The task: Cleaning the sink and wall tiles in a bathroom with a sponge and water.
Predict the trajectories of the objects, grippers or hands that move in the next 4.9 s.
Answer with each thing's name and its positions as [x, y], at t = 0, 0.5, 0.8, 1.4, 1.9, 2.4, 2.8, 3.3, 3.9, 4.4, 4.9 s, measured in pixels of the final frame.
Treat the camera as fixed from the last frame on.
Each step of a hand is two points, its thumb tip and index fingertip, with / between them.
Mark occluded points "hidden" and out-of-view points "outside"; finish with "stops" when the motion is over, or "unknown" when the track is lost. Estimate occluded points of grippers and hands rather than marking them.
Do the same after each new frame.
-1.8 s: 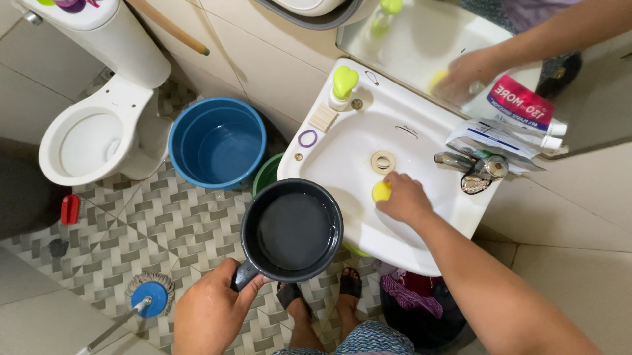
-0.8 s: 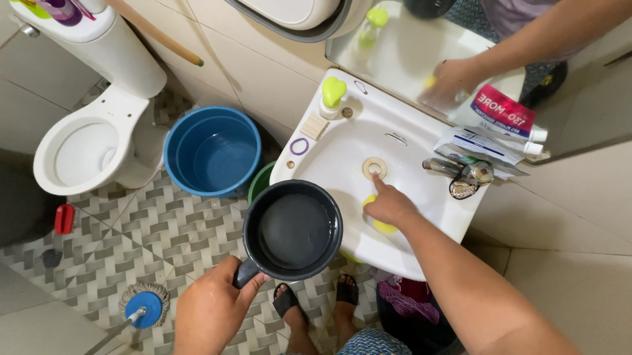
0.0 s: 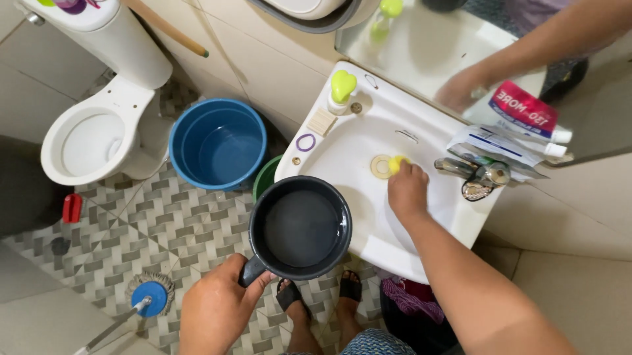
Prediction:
black water dipper: [299, 229] [299, 227] [303, 226] [303, 225] [303, 223] [305, 225] [305, 227] [314, 231] [339, 246] [337, 242] [344, 240]
round yellow sponge: [397, 165] [375, 198] [394, 167] [396, 188] [390, 199] [384, 215] [439, 172] [461, 214] [470, 218] [466, 237] [459, 252]
left hand: [271, 276]/[242, 279] [270, 274]/[242, 276] [275, 271]/[245, 275] [274, 269]/[246, 272] [274, 269]/[247, 275] [278, 269]/[248, 278] [279, 271]/[252, 277] [286, 276]/[258, 282] [307, 285]/[278, 287] [308, 283]/[279, 284] [311, 279]/[286, 279]
right hand: [394, 176]/[402, 161] [382, 214]/[376, 194] [400, 178]/[397, 161] [405, 201]/[397, 188] [401, 206]/[389, 198] [393, 221]/[384, 213] [434, 200]/[433, 188] [459, 235]/[456, 212] [474, 232]/[472, 215] [464, 248]/[473, 234] [458, 257]/[466, 249]

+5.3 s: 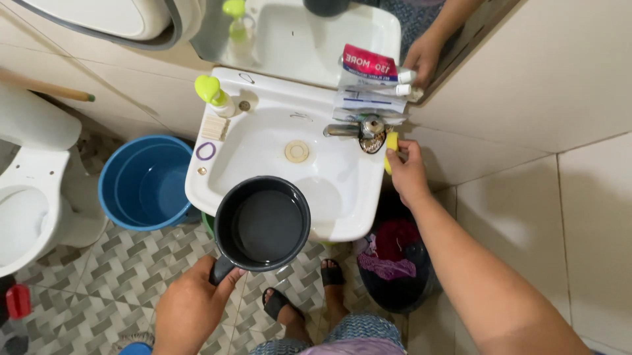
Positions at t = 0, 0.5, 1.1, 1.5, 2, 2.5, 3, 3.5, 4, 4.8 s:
black water dipper: [262, 225] [263, 222] [246, 238] [240, 251] [237, 262] [223, 248] [217, 233] stops
round yellow sponge: [391, 149] [375, 176] [299, 221] [224, 256] [234, 254] [242, 192] [286, 130] [290, 140] [277, 113] [272, 110]
left hand: [241, 269]/[216, 280] [241, 266]/[216, 275] [224, 288]/[201, 294] [222, 309]/[194, 315] [222, 314]/[196, 323] [207, 300]/[185, 310] [201, 282]/[176, 292] [204, 280]/[182, 288] [205, 282]/[180, 290] [203, 282]/[177, 290]
right hand: [388, 152]/[395, 145] [383, 190]/[371, 175] [310, 230]/[306, 212] [229, 277]/[212, 242] [245, 253]/[227, 243] [238, 199]/[236, 176] [291, 139]/[292, 120] [303, 140]/[295, 134] [291, 128]/[273, 112] [286, 120]/[280, 113]

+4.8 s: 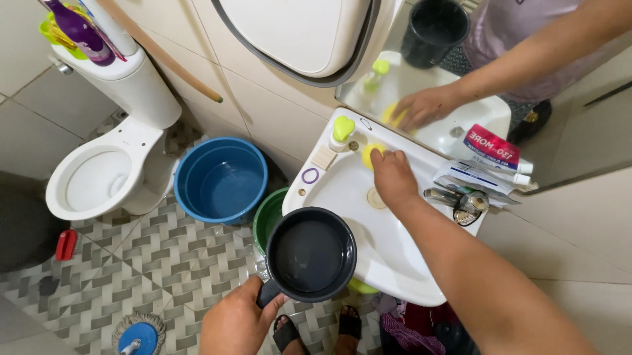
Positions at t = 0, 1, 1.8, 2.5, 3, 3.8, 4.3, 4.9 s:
black water dipper: [310, 254] [310, 251] [308, 252] [313, 246] [320, 242] [326, 244] [308, 250] [297, 247]
round yellow sponge: [372, 155] [355, 172] [366, 184] [361, 181] [385, 211] [388, 243] [398, 212] [344, 222]
left hand: [286, 296]/[260, 294] [286, 296]/[257, 297] [286, 294]/[255, 295] [290, 289]/[267, 288] [295, 285]/[272, 287] [303, 282]/[276, 284] [286, 295]/[257, 301] [272, 290]/[247, 297]
right hand: [383, 167]/[379, 159] [363, 185]/[362, 164] [379, 190]/[364, 178] [373, 194]/[361, 174] [388, 221]/[380, 206] [385, 254]/[389, 243] [393, 226]/[398, 207] [347, 230]/[340, 215]

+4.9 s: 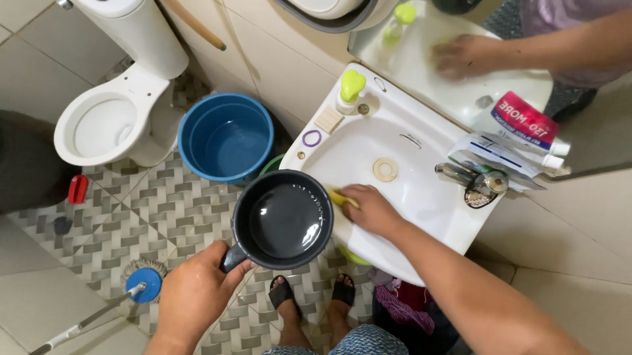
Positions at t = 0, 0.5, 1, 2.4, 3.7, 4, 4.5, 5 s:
black water dipper: [282, 220] [253, 242] [257, 244] [279, 244] [303, 223] [313, 220] stops
round yellow sponge: [341, 198] [346, 166] [320, 191] [261, 257] [370, 215] [413, 256] [373, 244] [412, 216]
left hand: [251, 262]/[225, 267] [228, 286]/[197, 292] [230, 289]/[203, 295] [251, 291]/[224, 291] [274, 263]/[246, 266] [282, 258]/[255, 260] stops
right hand: [343, 206]/[337, 189] [350, 166]/[350, 158] [322, 201]/[315, 185] [270, 276]/[254, 240] [389, 223]/[367, 206] [431, 258]/[397, 250] [388, 263]/[367, 245] [432, 232]/[406, 209]

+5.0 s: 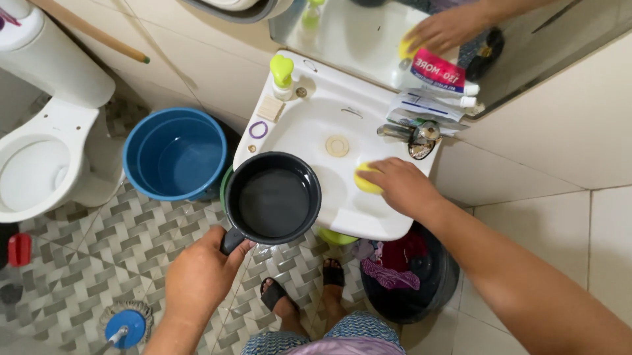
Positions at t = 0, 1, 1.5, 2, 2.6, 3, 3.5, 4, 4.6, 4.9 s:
round yellow sponge: [367, 178] [351, 168] [320, 129] [348, 142] [303, 111] [352, 127] [347, 134] [386, 149] [357, 188] [348, 146]
left hand: [251, 242]/[224, 251] [245, 238]/[219, 244] [248, 243]/[221, 247] [242, 241]/[212, 246] [243, 241]/[215, 244] [241, 244]/[215, 247] [242, 242]/[219, 243] [242, 242]/[216, 247] [247, 240]/[221, 244] [246, 242]/[221, 244]
right hand: [388, 188]/[361, 173] [362, 178]/[350, 164] [320, 139]/[319, 129] [356, 152]/[349, 148] [308, 134]/[298, 122] [358, 150]/[355, 142] [354, 158]/[345, 143] [387, 174]/[389, 161] [372, 191]/[357, 177] [352, 157]/[345, 138]

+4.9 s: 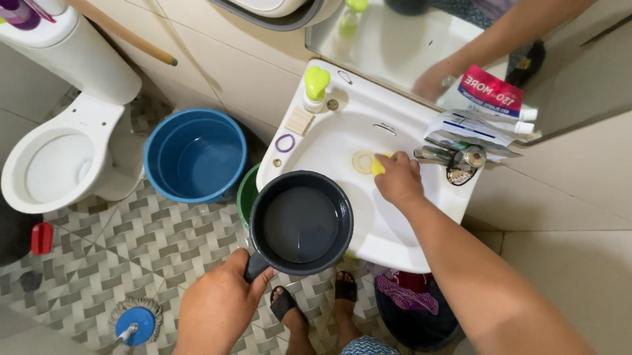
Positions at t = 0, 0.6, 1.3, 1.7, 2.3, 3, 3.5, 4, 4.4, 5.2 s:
black water dipper: [301, 224] [298, 223] [300, 219] [304, 218] [301, 218] [303, 224] [305, 221] [310, 218] [308, 217] [278, 231]
round yellow sponge: [379, 166] [374, 159] [376, 177] [381, 173] [382, 182] [343, 149] [388, 174] [374, 167] [369, 162] [385, 220]
left hand: [272, 272]/[246, 272] [270, 272]/[244, 272] [274, 267]/[248, 267] [278, 269]/[251, 268] [277, 268]/[250, 268] [276, 272]/[249, 274] [279, 272]/[253, 272] [284, 267]/[255, 272] [286, 268]/[260, 270] [265, 286]/[240, 300]
right hand: [382, 177]/[376, 157] [380, 177]/[358, 164] [382, 189]/[383, 181] [390, 183]/[385, 178] [392, 187]/[378, 181] [348, 150]/[343, 150] [397, 182]/[395, 179] [390, 179]/[375, 162] [378, 175]/[370, 161] [393, 230]/[383, 217]

